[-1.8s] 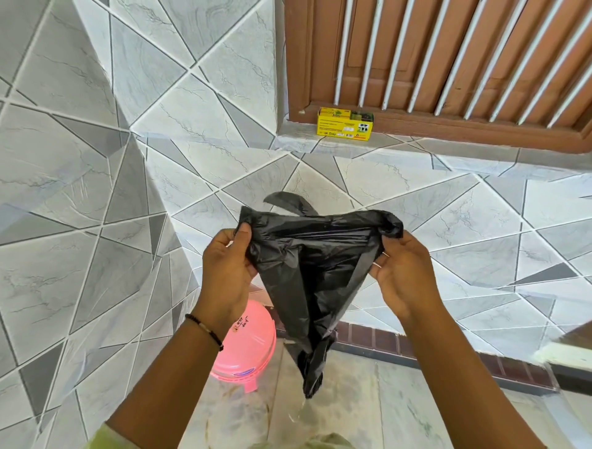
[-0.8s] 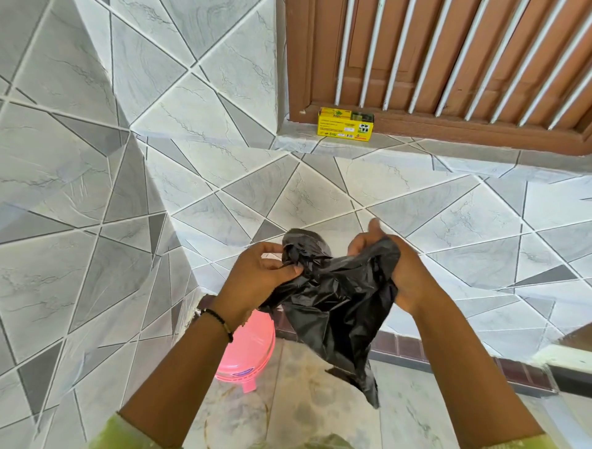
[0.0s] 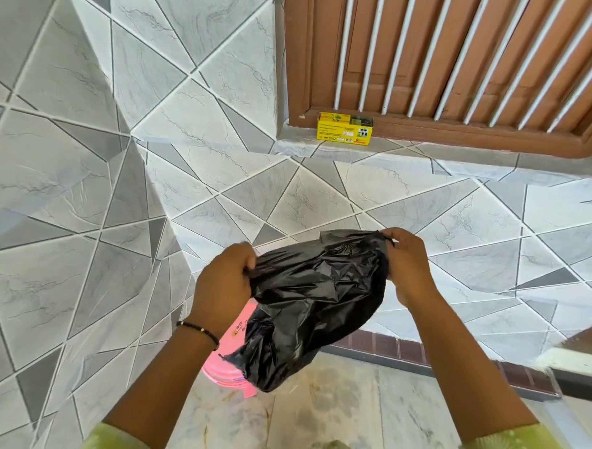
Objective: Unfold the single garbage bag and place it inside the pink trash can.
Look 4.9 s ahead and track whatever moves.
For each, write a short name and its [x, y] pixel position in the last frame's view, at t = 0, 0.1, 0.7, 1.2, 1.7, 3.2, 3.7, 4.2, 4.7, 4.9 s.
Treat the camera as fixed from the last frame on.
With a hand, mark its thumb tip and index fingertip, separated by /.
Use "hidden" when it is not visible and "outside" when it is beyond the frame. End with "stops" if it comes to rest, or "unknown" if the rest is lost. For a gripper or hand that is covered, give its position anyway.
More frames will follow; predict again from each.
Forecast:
black garbage bag: [310, 301] [314, 299] [306, 290] [304, 285] [296, 305] hidden [288, 291] [265, 297] [238, 321] [250, 318]
left hand: [240, 277]/[254, 266] [246, 286]/[267, 279] [266, 255]/[254, 265] [236, 281]/[250, 247] [265, 304]/[260, 279] unknown
right hand: [379, 245]/[370, 240] [381, 242]/[371, 224] [339, 249]/[345, 260] [369, 266]/[346, 266] [343, 274]/[323, 251] unknown

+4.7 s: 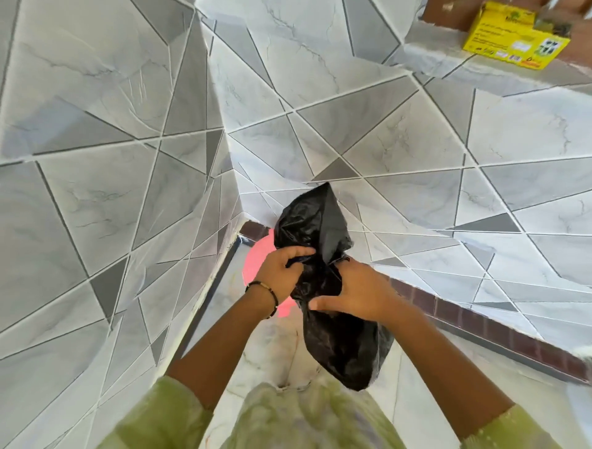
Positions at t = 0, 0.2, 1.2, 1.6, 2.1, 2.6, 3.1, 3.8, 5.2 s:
black garbage bag: [324, 282] [330, 275] [299, 210] [296, 217] [317, 230] [275, 239] [268, 262] [273, 257] [276, 260]
left hand: [297, 265]/[313, 253] [297, 247]/[308, 235] [247, 192]/[245, 168] [247, 210]/[245, 183] [267, 247]/[274, 214] [240, 258]/[236, 232] [234, 274]/[230, 263] [240, 265]/[239, 254] [246, 295]/[241, 279]
right hand: [307, 296]/[319, 267] [356, 256]/[345, 251] [360, 195]/[352, 190] [355, 200]/[346, 194] [361, 217]/[356, 212] [315, 238]/[312, 231] [304, 264]/[304, 258] [303, 250]/[301, 245] [316, 287]/[312, 264]

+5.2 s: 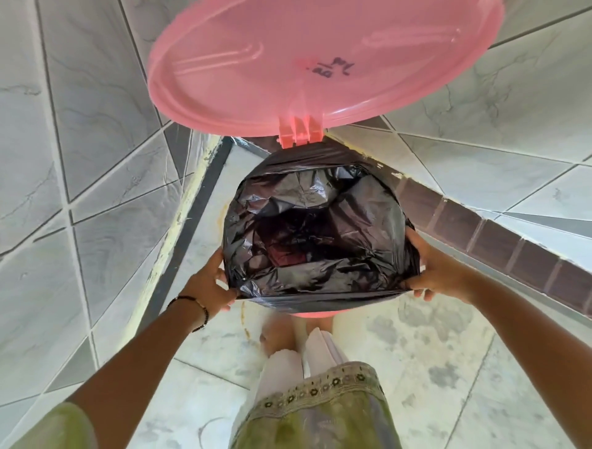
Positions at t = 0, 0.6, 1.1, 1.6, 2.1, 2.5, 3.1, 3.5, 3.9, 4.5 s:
black garbage bag: [316, 233] [312, 236] [316, 227] [310, 223] [311, 227] [310, 227] [308, 229] [309, 230] [308, 230] [310, 224]
left hand: [243, 289]/[231, 245] [228, 280]/[212, 242] [259, 197]/[250, 162] [270, 172]/[267, 164] [245, 174]/[249, 193] [212, 227]/[233, 232] [269, 306]/[272, 299] [277, 305]/[278, 287] [288, 263]/[273, 240] [285, 267]/[279, 257]
right hand: [402, 287]/[395, 224] [378, 270]/[390, 230] [369, 195]/[372, 168] [353, 139]/[362, 153] [378, 177]/[371, 188] [388, 206]/[385, 211] [379, 281]/[379, 278] [379, 245]/[393, 213] [333, 254]/[339, 229] [298, 292]/[311, 278]

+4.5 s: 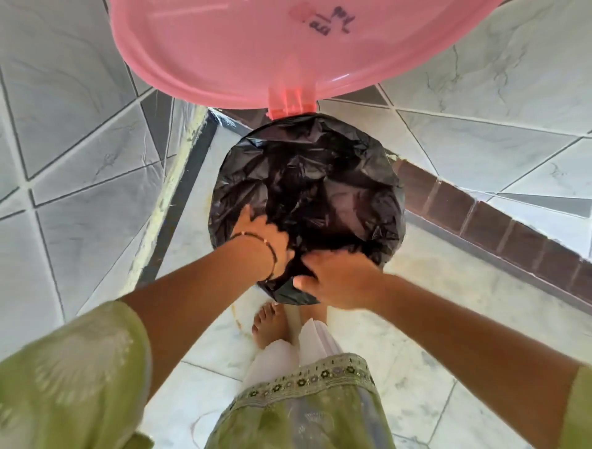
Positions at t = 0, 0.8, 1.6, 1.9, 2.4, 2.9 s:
pink trash can lid: [301, 35] [301, 35] [319, 175] [310, 210] [301, 204] [295, 207]
left hand: [280, 252]/[273, 243] [124, 153]/[180, 165] [225, 210]/[229, 210] [262, 267]/[242, 266] [253, 259]/[235, 268] [239, 251]/[219, 251]
right hand: [296, 277]/[308, 263] [424, 150]/[406, 165] [429, 162]/[427, 158] [382, 249]/[383, 227] [366, 250]/[373, 237] [351, 264]/[361, 264]

